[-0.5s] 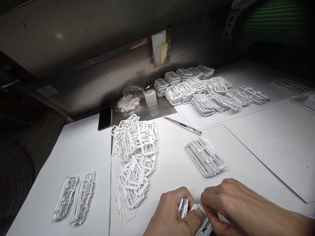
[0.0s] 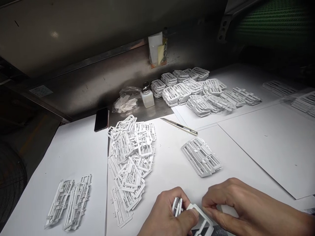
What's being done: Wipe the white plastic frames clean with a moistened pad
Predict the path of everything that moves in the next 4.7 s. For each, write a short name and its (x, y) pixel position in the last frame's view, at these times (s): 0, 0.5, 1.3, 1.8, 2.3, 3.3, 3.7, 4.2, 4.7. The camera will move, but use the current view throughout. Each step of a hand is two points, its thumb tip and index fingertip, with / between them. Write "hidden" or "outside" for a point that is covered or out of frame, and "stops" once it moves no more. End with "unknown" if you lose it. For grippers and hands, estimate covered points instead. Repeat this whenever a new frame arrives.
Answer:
white wiping pad: hidden hidden (224, 203) (223, 203) (223, 204) (224, 211) hidden hidden hidden
left hand: (199, 209)/(190, 210) (197, 211)/(191, 211) (199, 210)/(189, 210) (200, 211)/(189, 210) (202, 210)/(189, 211) (196, 208)/(188, 208) (193, 207)/(187, 210) (195, 204)/(187, 207) (193, 203)/(186, 207)

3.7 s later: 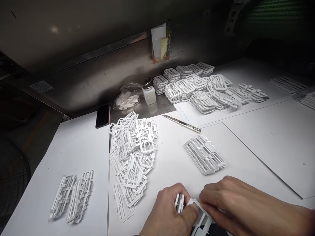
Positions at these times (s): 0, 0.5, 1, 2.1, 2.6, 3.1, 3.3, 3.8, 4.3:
white plastic frame: (200, 219) (198, 218) (198, 216) (197, 219) (196, 216) (197, 213) (197, 213) (197, 212) (199, 211)
bunch of white plastic frames: (180, 203) (181, 201) (178, 199) (179, 200) (174, 198) (171, 210) (171, 211) (171, 210) (170, 200)
left hand: (196, 204)/(189, 207) (198, 201)/(190, 204) (195, 201)/(188, 204) (196, 200)/(188, 203) (196, 197)/(186, 198) (187, 194)/(184, 196) (186, 195)/(181, 198) (184, 194)/(182, 195) (194, 194)/(185, 185)

